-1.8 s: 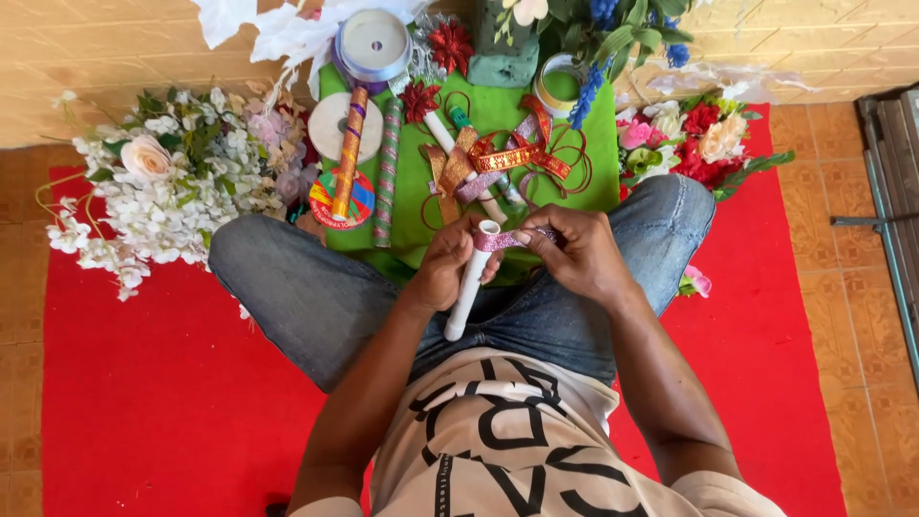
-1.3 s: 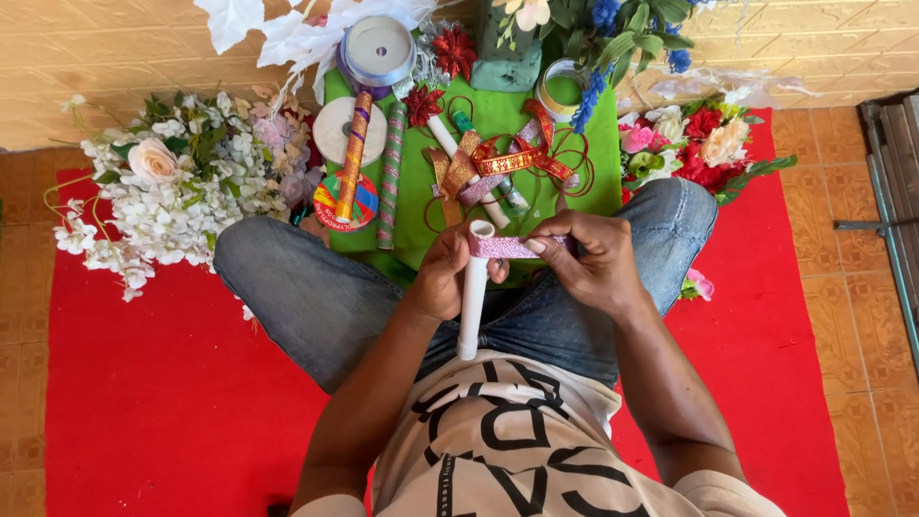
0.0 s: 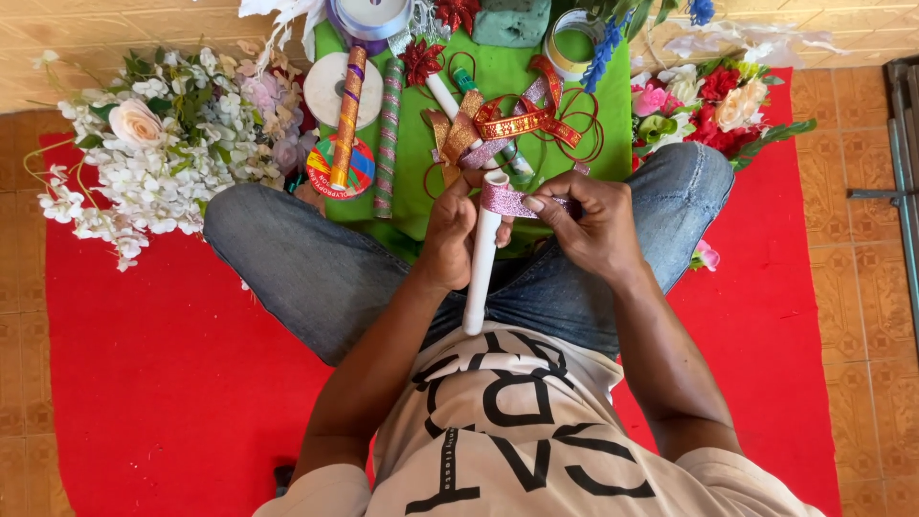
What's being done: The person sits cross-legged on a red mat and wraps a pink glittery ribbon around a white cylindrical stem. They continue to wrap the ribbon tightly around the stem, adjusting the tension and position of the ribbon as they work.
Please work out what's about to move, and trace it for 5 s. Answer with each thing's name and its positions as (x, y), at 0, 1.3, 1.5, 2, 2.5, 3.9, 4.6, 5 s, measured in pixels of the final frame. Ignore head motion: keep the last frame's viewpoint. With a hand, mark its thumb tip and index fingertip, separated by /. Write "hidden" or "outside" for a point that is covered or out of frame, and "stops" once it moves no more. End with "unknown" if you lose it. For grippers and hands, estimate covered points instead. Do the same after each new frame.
white cylindrical stem: (484, 253) (481, 196) (483, 195) (499, 208) (495, 202) (494, 197) (496, 192) (487, 191)
pink glittery ribbon: (505, 201) (471, 138) (472, 139) (490, 156) (481, 165) (476, 164) (480, 160) (473, 156)
left hand: (468, 203)/(497, 183) (457, 143)/(469, 135) (461, 146)/(463, 118) (481, 164)/(490, 139) (477, 171)/(491, 144) (472, 174)/(477, 140) (484, 177)/(483, 135) (476, 167)/(470, 130)
right hand: (527, 193)/(534, 201) (475, 225)/(494, 165) (476, 222)/(486, 166) (485, 216)/(511, 155) (485, 218)/(495, 171) (487, 213)/(497, 173) (493, 206)/(499, 169) (488, 213)/(506, 161)

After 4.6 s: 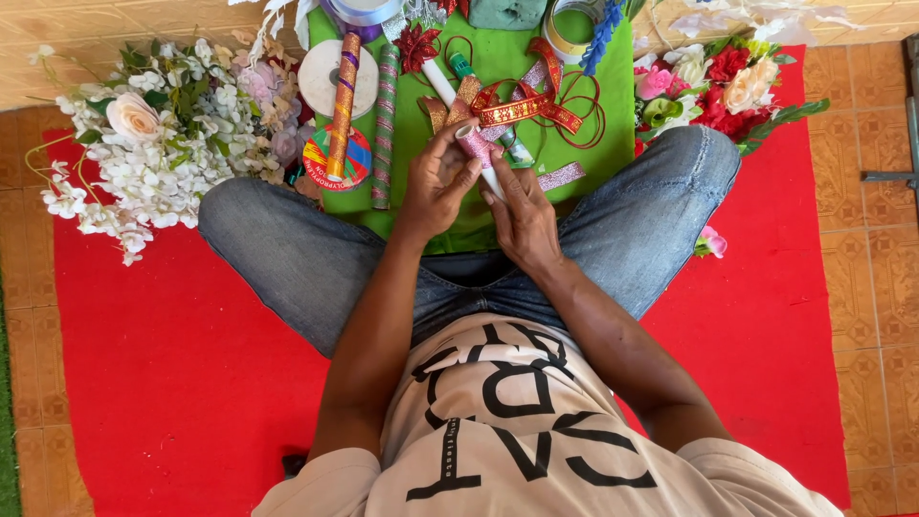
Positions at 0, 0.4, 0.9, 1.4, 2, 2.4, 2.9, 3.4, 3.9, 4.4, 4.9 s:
white cylindrical stem: (492, 180) (483, 178) (487, 174) (489, 176) (487, 179) (486, 183) (500, 164) (487, 194) (472, 217) (468, 209) (463, 198)
pink glittery ribbon: (475, 146) (468, 143) (470, 143) (470, 144) (466, 150) (469, 144) (486, 121) (505, 151) (486, 170) (481, 166) (478, 161)
left hand: (479, 164)/(478, 121) (471, 154)/(465, 115) (480, 157)/(467, 117) (489, 162)/(470, 122) (491, 163)/(476, 131) (487, 156)/(477, 121) (497, 142)/(464, 75) (502, 168)/(491, 130) (480, 186)/(486, 175) (485, 194)/(475, 171) (463, 179)/(477, 169)
right hand: (490, 194)/(496, 156) (485, 201)/(502, 147) (485, 196)/(501, 150) (484, 195)/(499, 149) (482, 199)/(489, 161) (473, 208)/(506, 149) (480, 195)/(508, 139) (535, 146)/(525, 114) (498, 185)/(506, 185) (493, 190)/(495, 186) (506, 187)/(506, 197)

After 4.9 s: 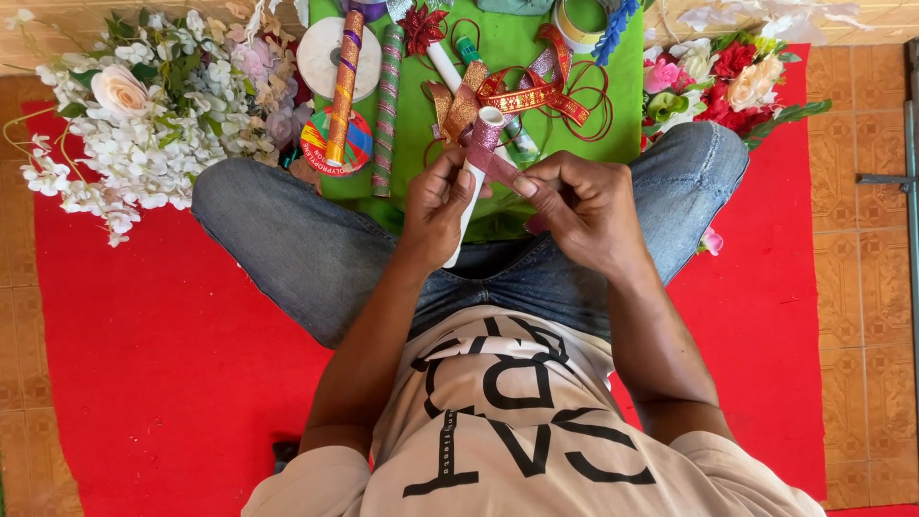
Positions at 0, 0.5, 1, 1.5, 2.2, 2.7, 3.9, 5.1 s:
white cylindrical stem: (468, 190) (472, 213) (476, 214) (469, 208) (481, 196) (479, 197) (448, 131) (448, 143)
pink glittery ribbon: (487, 152) (482, 163) (489, 160) (482, 159) (487, 153) (488, 152) (442, 73) (437, 94)
left hand: (469, 170)/(484, 160) (463, 185)/(477, 172) (460, 168)/(484, 185) (465, 176)/(468, 160) (467, 167)/(476, 153) (467, 168)/(471, 161) (436, 97)/(440, 98) (428, 111)/(444, 112)
right hand: (516, 180)/(516, 191) (527, 176)/(530, 191) (525, 171)/(528, 187) (520, 182)/(524, 197) (510, 189)/(511, 207) (516, 184)/(518, 201) (478, 173)/(477, 190) (450, 214)/(460, 214)

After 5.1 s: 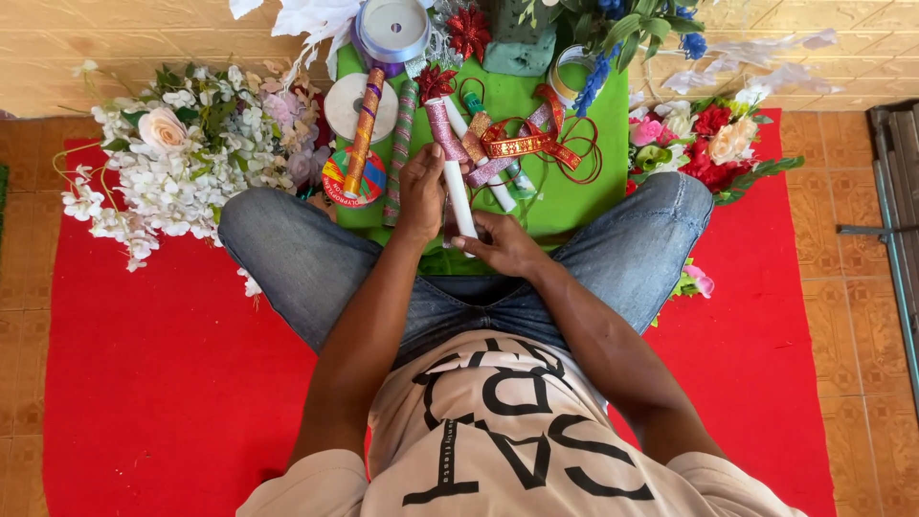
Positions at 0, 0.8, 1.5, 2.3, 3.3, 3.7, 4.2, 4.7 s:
left hand: (437, 150)/(451, 152) (445, 155)/(456, 159) (449, 155)/(444, 130) (459, 161)/(451, 130) (470, 168)/(456, 132) (473, 175)/(455, 131) (475, 176)/(455, 129) (481, 186)/(465, 141)
right hand: (454, 241)/(462, 242) (457, 230)/(447, 212) (465, 227)/(471, 209) (475, 212)/(474, 193) (482, 203)/(486, 193) (478, 205)/(485, 194) (480, 204)/(496, 169) (480, 207)/(477, 174)

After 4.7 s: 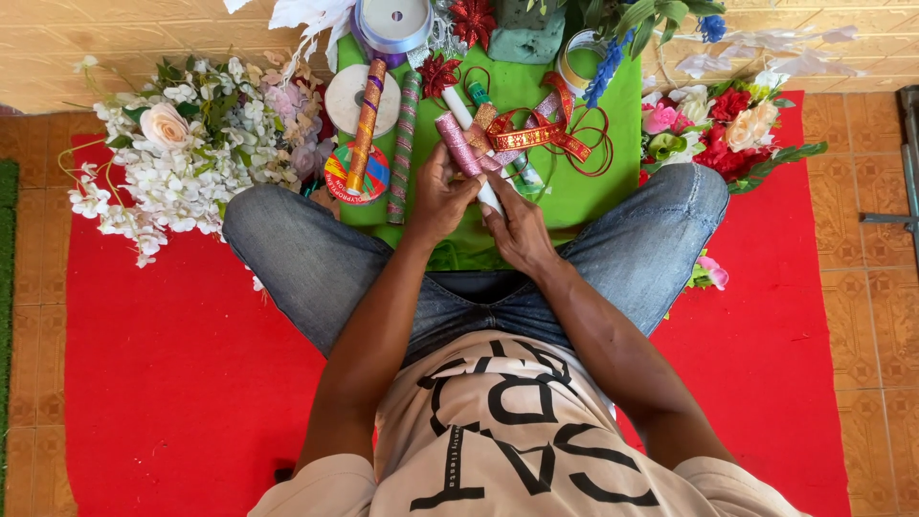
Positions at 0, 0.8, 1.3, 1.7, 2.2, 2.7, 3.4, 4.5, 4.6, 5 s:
left hand: (487, 182)/(470, 136) (473, 173)/(467, 137) (476, 175)/(469, 134) (473, 180)/(467, 140) (472, 177)/(469, 138) (474, 176)/(469, 145) (473, 183)/(470, 156) (477, 185)/(473, 160) (476, 186)/(472, 161) (475, 187)/(474, 178)

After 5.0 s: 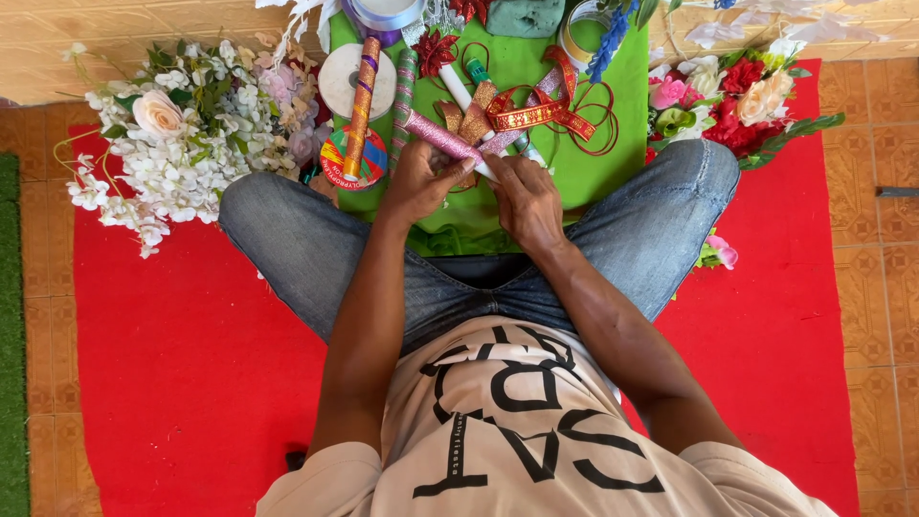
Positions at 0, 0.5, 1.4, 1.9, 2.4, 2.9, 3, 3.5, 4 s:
left hand: (473, 169)/(471, 159) (475, 167)/(468, 172) (471, 174)/(464, 176) (469, 175)/(464, 172) (467, 176)/(459, 180) (469, 174)/(465, 168) (473, 171)/(470, 151) (471, 170)/(468, 154) (466, 157)/(463, 149)

